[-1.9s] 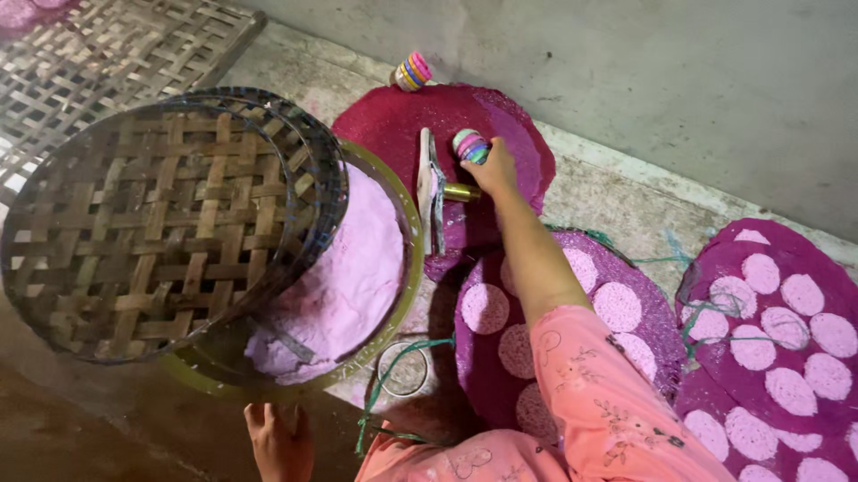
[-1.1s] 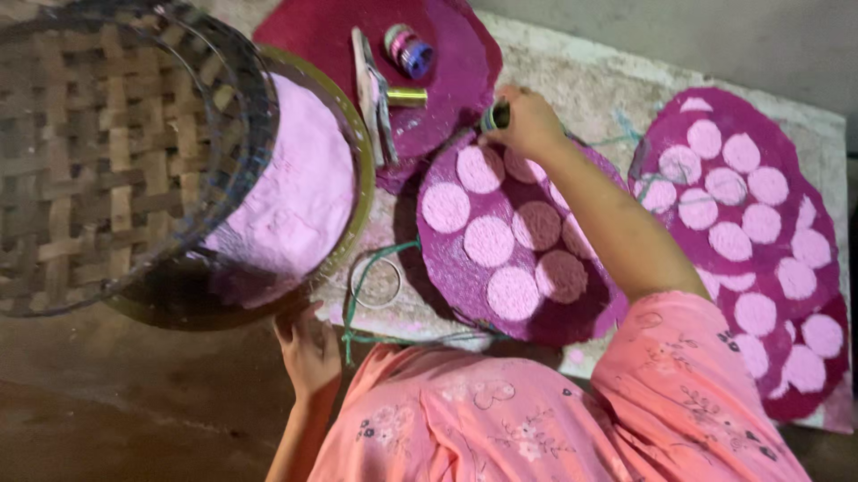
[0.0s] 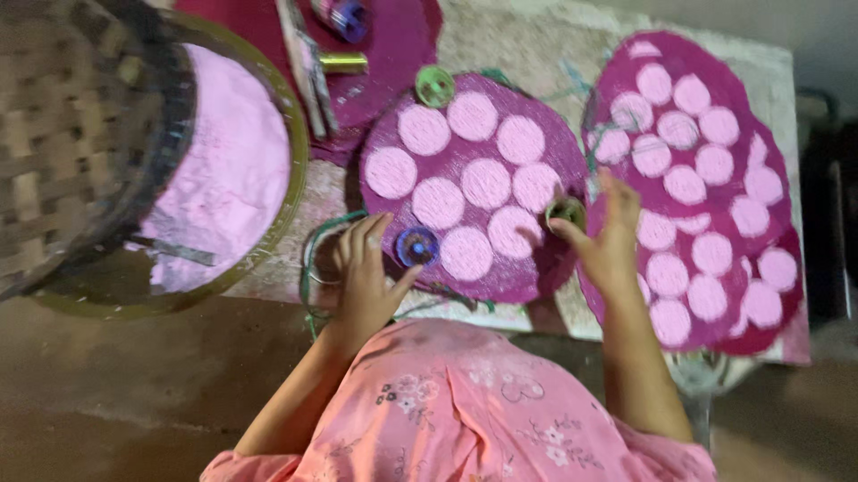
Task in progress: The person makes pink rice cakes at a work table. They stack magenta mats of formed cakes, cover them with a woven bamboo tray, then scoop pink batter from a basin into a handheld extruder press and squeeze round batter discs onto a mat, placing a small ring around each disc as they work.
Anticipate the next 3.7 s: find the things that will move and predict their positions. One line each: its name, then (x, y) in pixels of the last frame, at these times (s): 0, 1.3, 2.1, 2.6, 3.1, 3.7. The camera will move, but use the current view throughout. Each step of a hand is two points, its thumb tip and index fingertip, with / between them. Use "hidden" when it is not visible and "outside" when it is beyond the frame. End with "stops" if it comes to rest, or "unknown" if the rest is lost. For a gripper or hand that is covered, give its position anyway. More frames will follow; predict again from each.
round woven bamboo tray: (60, 134) (423, 88) (501, 173) stops
left hand: (421, 264)/(387, 211) (297, 202)/(288, 165) (383, 199)/(362, 181) (658, 155)/(667, 145) (621, 78)/(606, 80) (616, 73)/(607, 63)
right hand: (556, 222)/(602, 170) (585, 152)/(599, 119) (603, 244)/(628, 220) (768, 265)/(773, 258) (734, 197)/(747, 210) (725, 196)/(730, 203)

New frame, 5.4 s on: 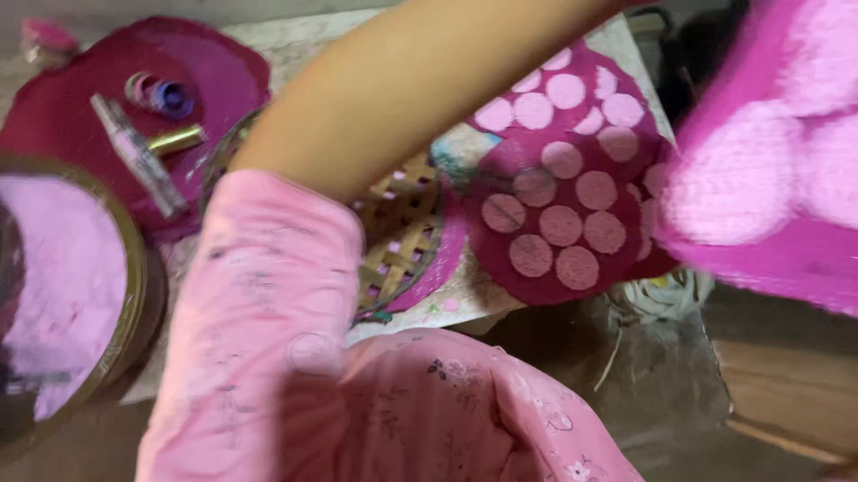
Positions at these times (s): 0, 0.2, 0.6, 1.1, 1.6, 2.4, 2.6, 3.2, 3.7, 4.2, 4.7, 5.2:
round woven bamboo tray: outside outside outside outside outside outside outside outside outside outside outside (84, 151)
magenta mat with nine cakes: hidden (558, 112) (323, 190) (309, 190) stops
small indigo cup: (172, 98) (172, 98) (172, 98) (172, 98) (197, 100) (244, 105) (231, 137) (261, 108) (446, 156) (429, 163) (429, 163) hidden
small red cup: (141, 90) (141, 90) (141, 90) (141, 90) (153, 106) (180, 142) (188, 153) (243, 249) (237, 257) (237, 257) (237, 257) hidden

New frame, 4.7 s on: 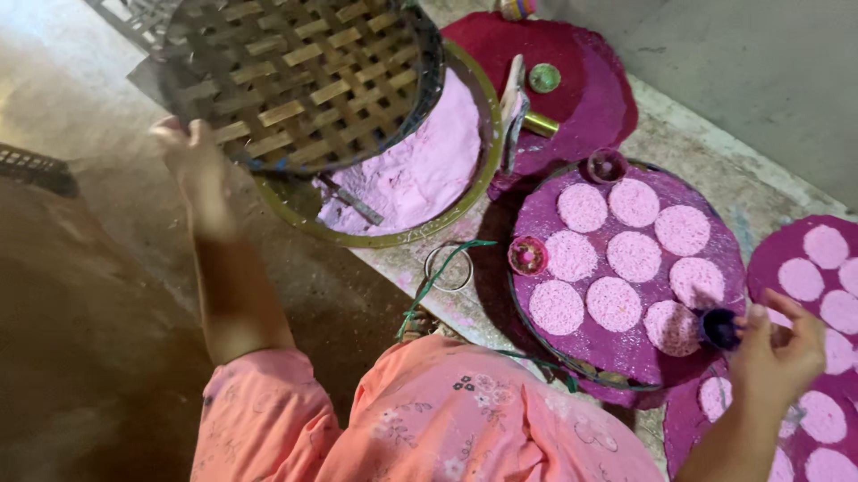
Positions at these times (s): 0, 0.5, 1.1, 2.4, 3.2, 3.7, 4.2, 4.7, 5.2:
round woven bamboo tray: (295, 74) (575, 145) (608, 267) (510, 315) stops
magenta mat with eight cakes: (791, 428) (791, 428) (791, 428) (736, 459) outside outside (660, 271) (636, 273) (631, 268)
small blue cup: (523, 6) (523, 6) (523, 6) (523, 6) (523, 6) (523, 6) (523, 6) (523, 6) (569, 27)
small orange cup: (529, 4) (529, 4) (529, 4) (529, 4) (529, 4) (529, 4) (529, 4) (529, 4) (576, 26)
left hand: (195, 123)/(181, 119) (410, 133)/(401, 90) (491, 233)/(499, 202) (726, 346)/(717, 324) outside outside (577, 154)/(567, 152) (544, 184)/(538, 161) (537, 36)/outside
right hand: (758, 312)/(769, 303) (767, 332)/(766, 283) (682, 371)/(714, 358) outside outside unknown

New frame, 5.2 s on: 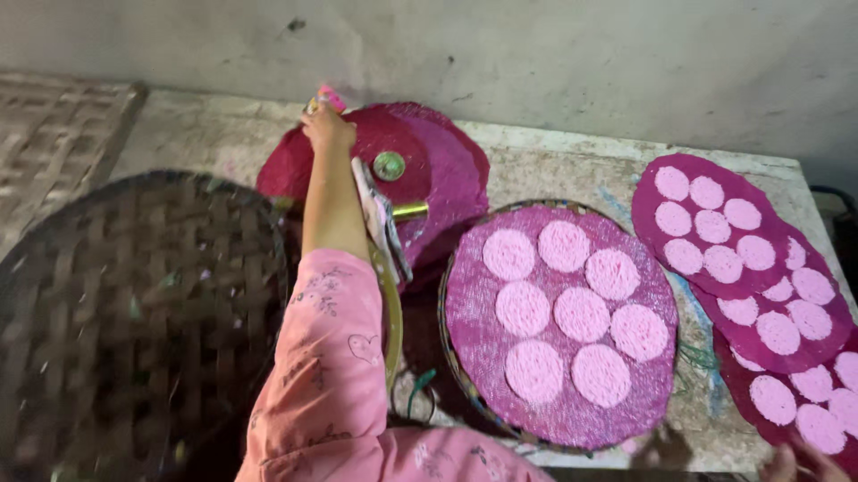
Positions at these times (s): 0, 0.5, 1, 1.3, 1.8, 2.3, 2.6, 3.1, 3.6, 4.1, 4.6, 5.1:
dark woven bamboo tray: (134, 328) (134, 328) (134, 328) (134, 328) (134, 328) (134, 328) (134, 328) (134, 328) (135, 288) (295, 268) (555, 309) (552, 306)
small yellow cup: (315, 107) (397, 119) (519, 136) (567, 260) (446, 390) (358, 415) (354, 408) stops
small blue cup: (391, 124) (456, 130) (525, 136) (575, 257) (466, 259) (454, 270) (454, 270) (454, 270) (454, 270) hidden hidden hidden
small orange cup: (396, 121) (462, 128) (532, 135) (588, 260) (475, 255) (548, 377) (556, 412) (560, 398) (560, 398) (560, 398) hidden hidden
small pink cup: (331, 98) (344, 114) (542, 135) (602, 263) (488, 251) (567, 371) (579, 412) (624, 216) (609, 210) (624, 237) hidden hidden
left hand: (351, 121)/(322, 90) (356, 131)/(336, 83) (526, 172)/(543, 94) (566, 287)/(604, 197) (460, 397)/(418, 325) (378, 411)/(341, 406) (367, 422)/(315, 414) outside (54, 407)/(12, 429) (108, 377)/(65, 341) (412, 315)/(398, 281) (401, 298)/(370, 274)
right hand: (784, 416)/(793, 415) (797, 429)/(807, 430) (618, 298)/(651, 248) (556, 278)/(582, 219) (477, 276)/(473, 226) (559, 408)/(536, 346) (573, 449)/(562, 377) (593, 231)/(634, 197) (618, 215)/(643, 189) (672, 264)/(664, 225) (675, 335)/(688, 309) (675, 336)/(692, 307)

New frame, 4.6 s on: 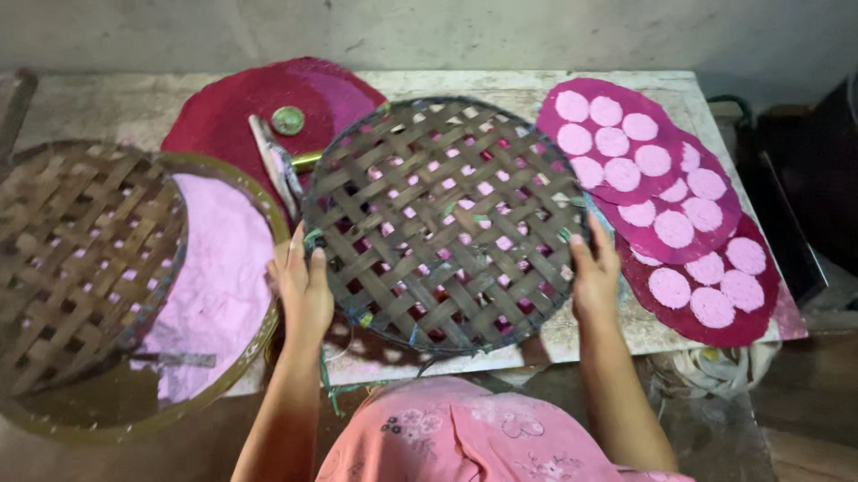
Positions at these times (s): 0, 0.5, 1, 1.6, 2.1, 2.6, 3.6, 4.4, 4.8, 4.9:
dark woven bamboo tray: (445, 225) (396, 117) stops
magenta mat with eight cakes: (610, 141) (610, 141) (610, 141) (594, 150) (624, 122) (506, 108) (448, 222) (440, 222) stops
small green cup: (287, 120) (287, 120) (287, 120) (287, 120) (287, 120) (287, 120) (287, 120) (301, 108) (309, 101) (292, 148)
left hand: (319, 255)/(301, 224) (306, 241)/(271, 221) (589, 136)/(583, 116) (531, 145)/(510, 141) (569, 65)/(559, 84) unknown
right hand: (573, 239)/(584, 215) (577, 242)/(590, 213) (697, 160)/(698, 155) (661, 136)/(667, 136) (689, 83)/(687, 85) (614, 21)/(610, 24) (548, 164)/(552, 147) (701, 292)/(709, 282) (621, 225)/(630, 212) (585, 213)/(592, 201)

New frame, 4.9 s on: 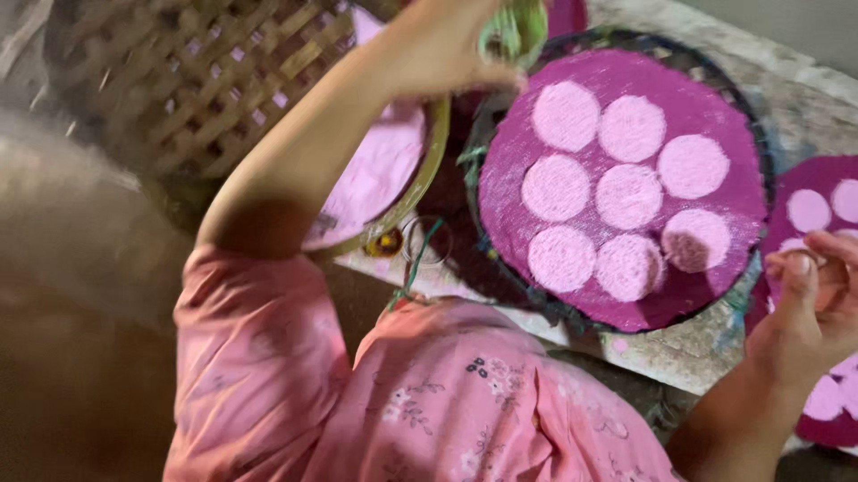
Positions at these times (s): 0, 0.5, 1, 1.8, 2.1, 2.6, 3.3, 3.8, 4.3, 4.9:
brown woven bamboo tray: (188, 80) (188, 80) (188, 80) (188, 80) (188, 80) (193, 33) outside (615, 180) (583, 174) (572, 159)
small green cup: (513, 32) (392, 236) (489, 285) (604, 29) (758, 146) (740, 189) (740, 189) hidden hidden hidden
small brownish-red cup: hidden hidden (468, 291) (503, 215) (499, 210) (499, 210) (499, 210) hidden hidden hidden
left hand: (514, 91)/(520, 21) (404, 250)/(388, 216) (485, 307)/(475, 247) (520, 251)/(484, 147) (352, 181)/(317, 123) (144, 105)/(79, 107) (286, 84)/(267, 38) (468, 162)/(472, 106) (442, 151)/(441, 106) (853, 232)/outside
right hand: (797, 258)/(816, 248) (681, 250)/(685, 241) (560, 289)/(550, 248) (622, 30)/(622, 19) (770, 134)/(772, 117) (815, 200)/(829, 185) (828, 198)/(849, 149) (747, 264)/(731, 273) (724, 255)/(718, 277) outside

